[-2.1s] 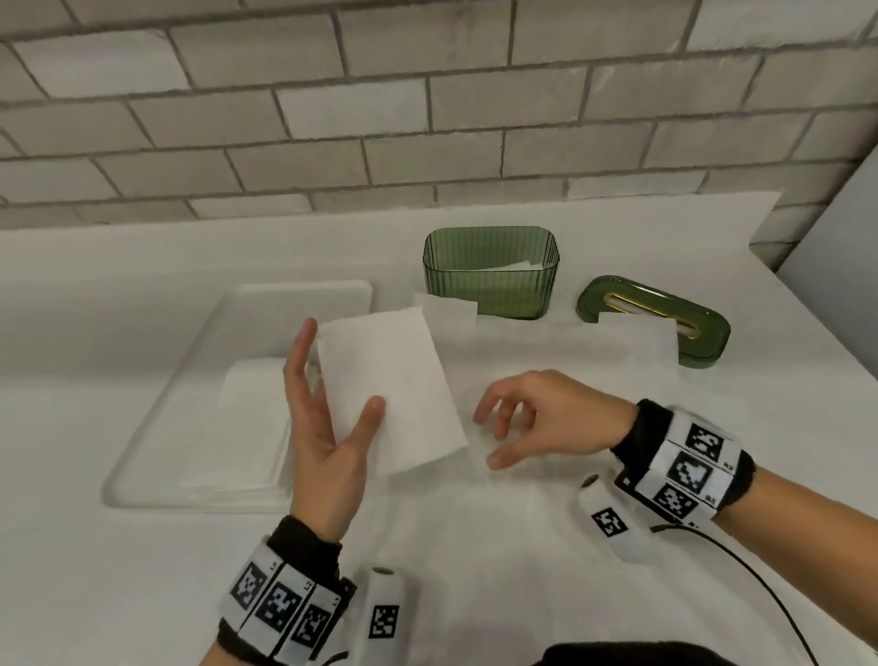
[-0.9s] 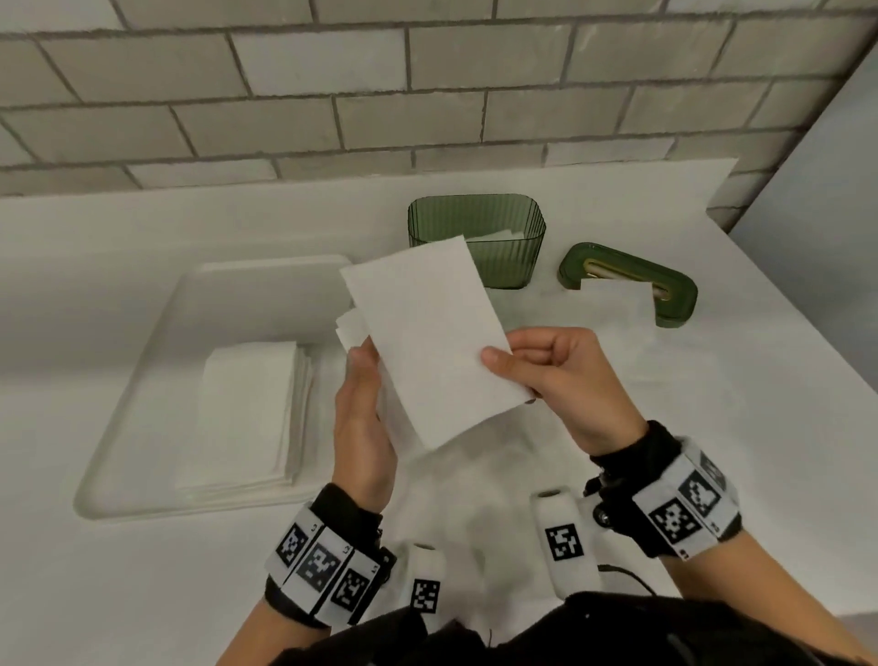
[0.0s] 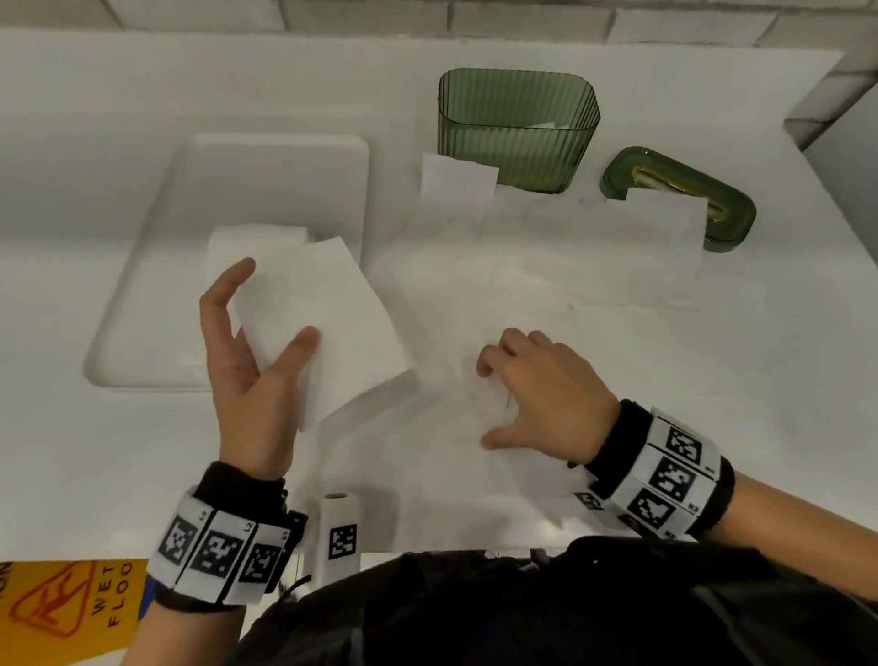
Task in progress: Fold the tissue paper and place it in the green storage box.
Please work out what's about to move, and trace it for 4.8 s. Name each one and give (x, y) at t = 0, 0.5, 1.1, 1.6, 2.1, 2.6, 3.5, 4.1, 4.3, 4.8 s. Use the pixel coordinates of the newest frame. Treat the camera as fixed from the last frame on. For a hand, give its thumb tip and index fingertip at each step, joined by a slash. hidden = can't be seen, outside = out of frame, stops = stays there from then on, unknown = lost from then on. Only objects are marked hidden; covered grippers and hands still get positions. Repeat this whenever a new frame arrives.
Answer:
bunch of white tissues: (327, 327) (358, 310) (466, 285) (324, 273) (329, 307) (379, 300) (495, 245) (504, 276) (507, 247) (504, 234)
left hand: (312, 336)/(255, 269) (346, 322)/(358, 265) (433, 222)/(471, 240) (315, 264)/(286, 219) (315, 295)/(241, 214) (347, 246)/(332, 199) (459, 257)/(431, 209) (496, 287)/(470, 260) (503, 266)/(491, 225) (478, 246)/(472, 228)
right hand: (475, 438)/(480, 372) (508, 386)/(503, 383) (466, 185)/(449, 156) (469, 368)/(453, 311) (473, 439)/(477, 407) (507, 183)/(504, 177) (555, 245)/(563, 231) (545, 299)/(539, 268) (544, 275)/(539, 244) (560, 239)/(566, 215)

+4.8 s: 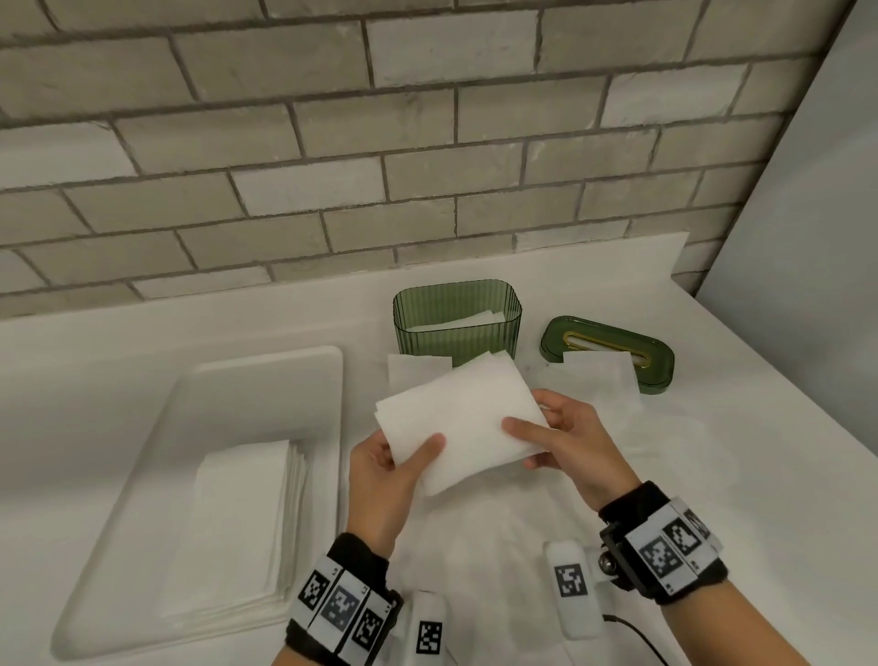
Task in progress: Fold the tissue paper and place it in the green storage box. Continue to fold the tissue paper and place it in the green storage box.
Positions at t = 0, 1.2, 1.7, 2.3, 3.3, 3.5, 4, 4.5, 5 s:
bunch of white tissues: (462, 419) (483, 306) (443, 300) (452, 320) stops
bunch of white tissues: hidden hidden hidden hidden (519, 417) (506, 420) (414, 449) (406, 445) (377, 386)
left hand: (438, 441)/(431, 426) (408, 430)/(404, 402) (342, 461)/(334, 438) (345, 454)/(339, 434) (491, 483)/(487, 477) (477, 466)/(467, 466) (415, 435)/(412, 420) (409, 437)/(393, 397) (402, 408)/(393, 372)
right hand: (506, 424)/(507, 401) (508, 304)/(513, 272) (457, 301)/(469, 272) (459, 308)/(465, 304) (540, 440)/(531, 393) (510, 408)/(520, 401) (539, 412)/(547, 388) (550, 389)/(568, 365) (548, 323)/(532, 303)

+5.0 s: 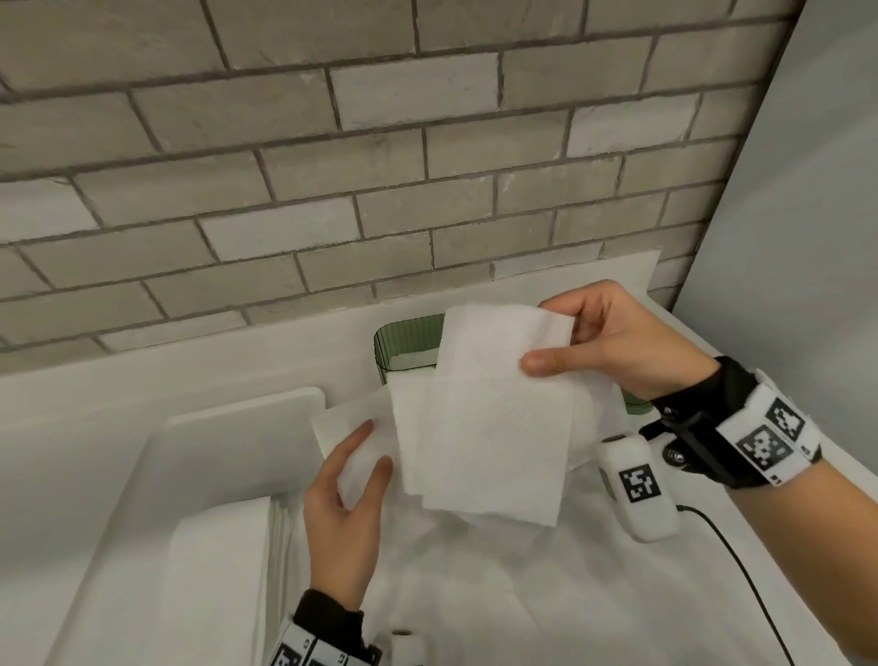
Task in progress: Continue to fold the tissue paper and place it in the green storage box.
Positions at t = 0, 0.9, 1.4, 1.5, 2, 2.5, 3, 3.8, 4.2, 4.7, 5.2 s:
bunch of white tissues: (359, 437) (474, 503) (429, 484) (394, 484) (382, 504) (363, 544) (379, 520) (400, 510) (477, 513) (470, 521) (390, 494)
left hand: (388, 458)/(376, 421) (406, 447)/(424, 421) (409, 480)/(395, 444) (377, 478)/(356, 437) (370, 493)/(366, 457) (353, 532)/(352, 502) (334, 506)/(378, 472) (409, 521)/(306, 469) (452, 553)/(428, 528) (434, 526)/(431, 529) (378, 493)/(351, 457)
right hand: (531, 368)/(512, 347) (481, 419)/(468, 401) (455, 400)/(458, 386) (477, 431)/(479, 415) (509, 516)/(514, 474) (505, 495)/(509, 467) (517, 423)/(490, 408) (449, 547)/(447, 522) (512, 507)/(518, 492) (500, 500)/(502, 487) (472, 528)/(480, 506)

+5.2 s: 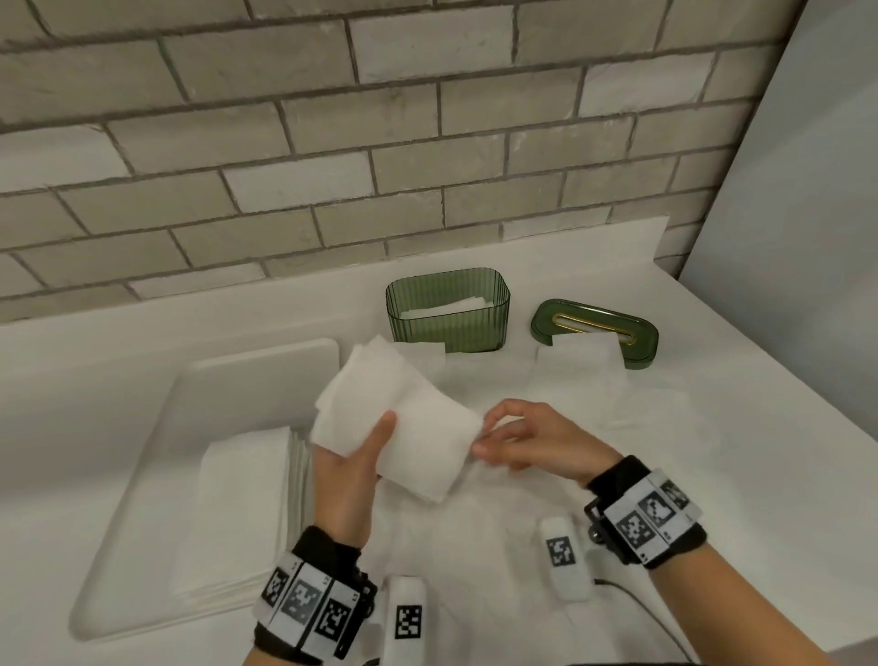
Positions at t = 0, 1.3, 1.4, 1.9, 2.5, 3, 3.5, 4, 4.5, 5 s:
bunch of white tissues: (399, 419) (446, 456) (442, 459) (343, 465) (365, 468) (364, 401) (373, 399) (369, 396) (370, 408) (417, 401)
stack of folded white tissues: hidden hidden hidden (504, 453) (483, 383) (448, 410) (451, 416) (447, 415) (513, 453) hidden
left hand: (389, 416)/(365, 386) (406, 407)/(428, 394) (430, 426)/(425, 402) (333, 441)/(269, 392) (361, 450)/(348, 408) (355, 392)/(397, 379) (392, 404)/(413, 397) (388, 403)/(404, 392) (342, 395)/(340, 390) (394, 382)/(381, 360)
right hand: (473, 449)/(481, 435) (432, 389)/(428, 369) (421, 391)/(418, 370) (503, 421)/(505, 410) (497, 360)/(506, 359) (470, 354)/(467, 346) (473, 363)/(476, 363) (471, 370)/(479, 373) (519, 410)/(523, 401) (435, 384)/(432, 357)

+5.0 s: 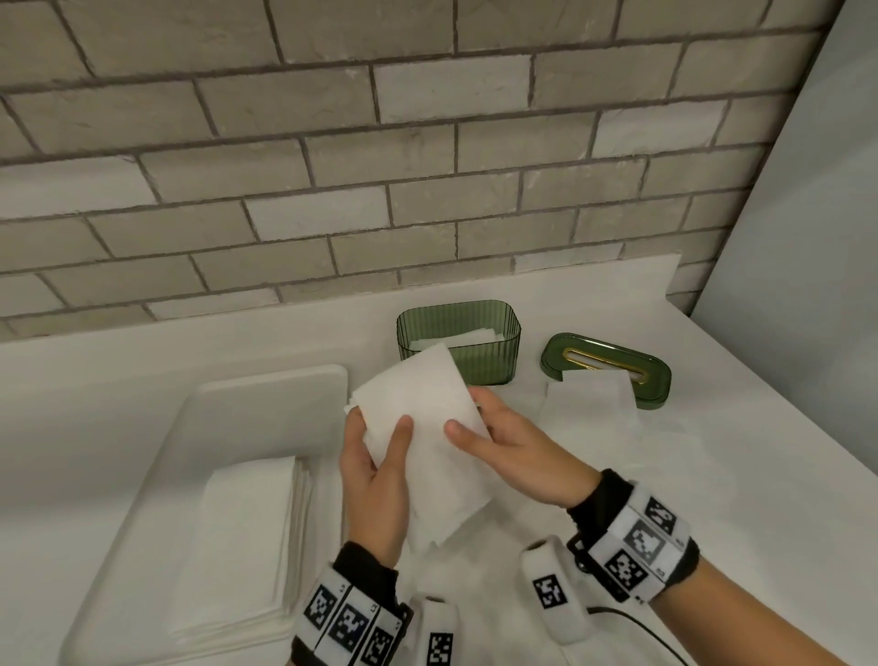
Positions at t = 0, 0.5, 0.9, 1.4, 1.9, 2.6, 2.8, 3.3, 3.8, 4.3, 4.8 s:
bunch of white tissues: (425, 439) (480, 429) (485, 457) (479, 477) (452, 296) (465, 339) stops
bunch of white tissues: hidden hidden hidden hidden hidden hidden hidden hidden (428, 472) (431, 523) (466, 489)
left hand: (403, 419)/(390, 396) (456, 458)/(427, 417) (476, 471)/(463, 456) (446, 502)/(437, 509) (410, 303)/(396, 285) (465, 343)/(460, 342) (512, 471)/(478, 448) (508, 482)/(501, 482) (431, 443)/(380, 402) (436, 514)/(421, 480) (432, 453)/(444, 450)
right hand: (445, 424)/(442, 394) (512, 429)/(522, 412) (506, 477)/(510, 450) (517, 485)/(515, 463) (487, 297)/(489, 261) (489, 355)/(490, 350) (548, 452)/(554, 448) (632, 557)/(626, 514) (552, 531)/(569, 506) (554, 508)/(558, 493) (516, 488)/(509, 468)

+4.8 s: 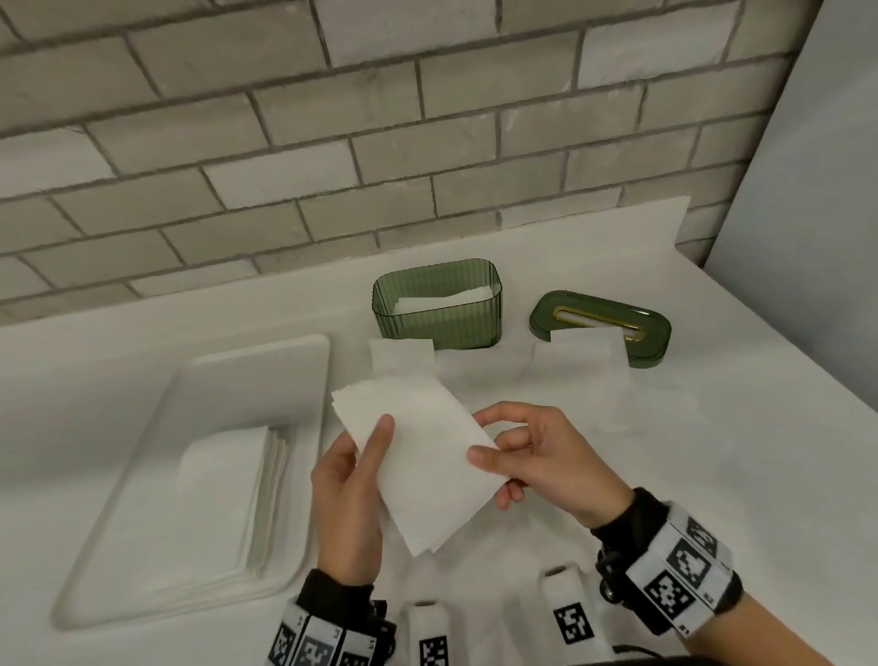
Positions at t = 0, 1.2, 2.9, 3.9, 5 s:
bunch of white tissues: (418, 456) (307, 475) (350, 484) (332, 426) (430, 426)
left hand: (382, 420)/(399, 417) (310, 488)/(229, 429) (298, 431)/(311, 516) (305, 440)/(251, 396) (389, 479)/(365, 434)
right hand: (470, 454)/(467, 433) (444, 499)/(465, 448) (408, 465)/(405, 427) (425, 442)/(422, 428) (468, 426)/(461, 391)

